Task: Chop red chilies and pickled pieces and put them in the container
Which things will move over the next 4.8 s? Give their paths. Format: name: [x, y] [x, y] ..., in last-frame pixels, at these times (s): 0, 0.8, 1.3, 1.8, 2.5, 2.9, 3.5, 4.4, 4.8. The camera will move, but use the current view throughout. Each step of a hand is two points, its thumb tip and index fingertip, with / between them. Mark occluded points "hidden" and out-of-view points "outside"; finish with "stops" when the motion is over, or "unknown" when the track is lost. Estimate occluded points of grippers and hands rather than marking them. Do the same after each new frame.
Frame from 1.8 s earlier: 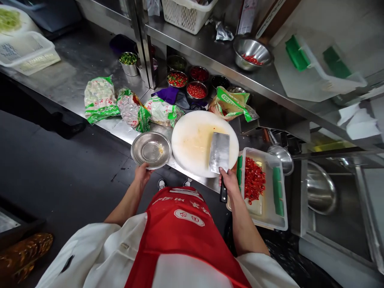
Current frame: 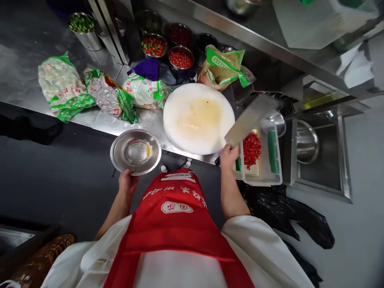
shallow steel bowl: [136, 152] [137, 156] [142, 163] [146, 169] [157, 167] [160, 163] [157, 164] [156, 162] [159, 164]
cleaver with black handle: [248, 122] [240, 127] [234, 130] [230, 127] [203, 145] [186, 163] [219, 119] [187, 147] [200, 137]

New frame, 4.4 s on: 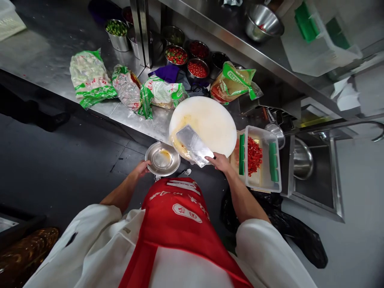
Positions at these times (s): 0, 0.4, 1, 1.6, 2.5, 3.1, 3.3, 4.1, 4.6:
shallow steel bowl: [162, 158] [165, 161] [162, 160] [163, 160] [166, 160] [168, 161] [167, 162] [156, 143] [149, 130]
cleaver with black handle: [196, 146] [209, 139] [204, 117] [188, 135] [218, 138] [198, 141] [223, 133] [202, 149] [221, 162]
right hand: [206, 157]/[211, 161] [214, 153]/[219, 160] [212, 126]/[218, 130] [202, 143]/[209, 146] [220, 151]/[220, 158] [207, 153]/[212, 159] [223, 142]/[223, 150] [204, 164]/[207, 171] [218, 175]/[216, 182]

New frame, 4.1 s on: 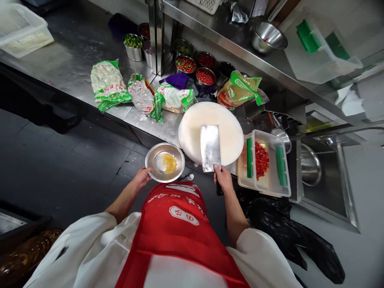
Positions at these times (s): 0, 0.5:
shallow steel bowl: [166, 145] [159, 132]
cleaver with black handle: [211, 151] [230, 164]
right hand: [214, 165]/[216, 173] [227, 177]/[226, 184]

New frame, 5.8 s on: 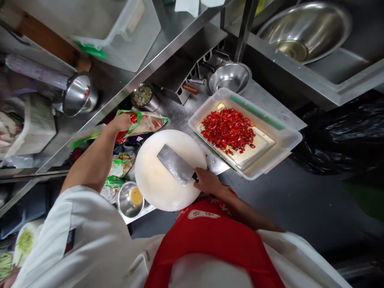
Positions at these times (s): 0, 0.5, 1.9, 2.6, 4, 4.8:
cleaver with black handle: [177, 165] [178, 165] [191, 163] [194, 158] [191, 166] [189, 165]
green and clear bag of red chilies: [133, 126] [138, 138] stops
handful of long red chilies: [127, 126] hidden [163, 171] [163, 171] [171, 181] [169, 179]
right hand: [197, 181]/[196, 175] [199, 181]/[198, 176] [201, 190]/[203, 178] [211, 178]/[209, 171] [218, 178]/[212, 170] [217, 178]/[210, 169]

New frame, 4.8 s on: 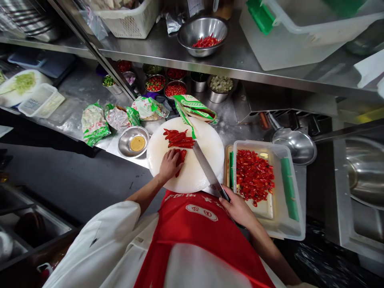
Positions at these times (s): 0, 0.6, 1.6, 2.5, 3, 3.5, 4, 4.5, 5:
cleaver with black handle: [206, 167] [200, 173] [187, 165] [191, 174] [185, 171] [179, 168] [177, 172] [172, 173] [169, 177]
handful of long red chilies: [179, 158] [187, 167] [187, 167] [187, 168] [185, 167] stops
left hand: [184, 164]/[182, 154] [191, 174]/[191, 170] [190, 173]/[188, 171] [183, 175]/[182, 174] [182, 180]/[182, 176] [180, 181]/[181, 178] [178, 183]/[180, 180] [175, 183]/[178, 180] [173, 183]/[175, 180]
right hand: [221, 197]/[218, 185] [222, 198]/[216, 190] [207, 184]/[207, 185] [210, 194]/[210, 193] [205, 194]/[207, 193] [198, 191]/[200, 191] [197, 193]/[198, 192] [191, 191]/[192, 189] [193, 196]/[193, 194]

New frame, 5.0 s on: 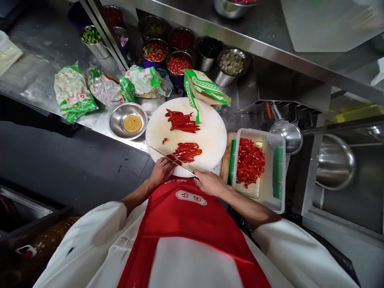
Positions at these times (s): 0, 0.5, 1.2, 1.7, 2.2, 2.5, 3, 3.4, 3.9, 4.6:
cleaver with black handle: [172, 161] [180, 167] [199, 154] [188, 171] [184, 147] [199, 144] [195, 154] [193, 159] [189, 157] [177, 146]
handful of long red chilies: [185, 152] [185, 151] [185, 151] [185, 151] [191, 147] [204, 146] stops
small bunch of long red chilies: [182, 123] [182, 123] [182, 123] [186, 120] [185, 107] [180, 151] [180, 154] [183, 153] stops
left hand: [175, 167]/[176, 165] [170, 167]/[171, 165] [175, 138]/[177, 136] [194, 127]/[195, 122] [187, 119]/[191, 112] [179, 151]/[184, 147] [178, 160]/[180, 154] [181, 157]/[184, 155] [180, 158]/[182, 156] [176, 158]/[178, 157]
right hand: [197, 180]/[196, 178] [201, 187]/[200, 185] [214, 184]/[212, 183] [215, 198]/[208, 190] [197, 172]/[192, 165] [213, 171]/[208, 162] [210, 179]/[205, 171] [208, 184]/[206, 180] [201, 179]/[201, 178] [192, 168]/[193, 168]

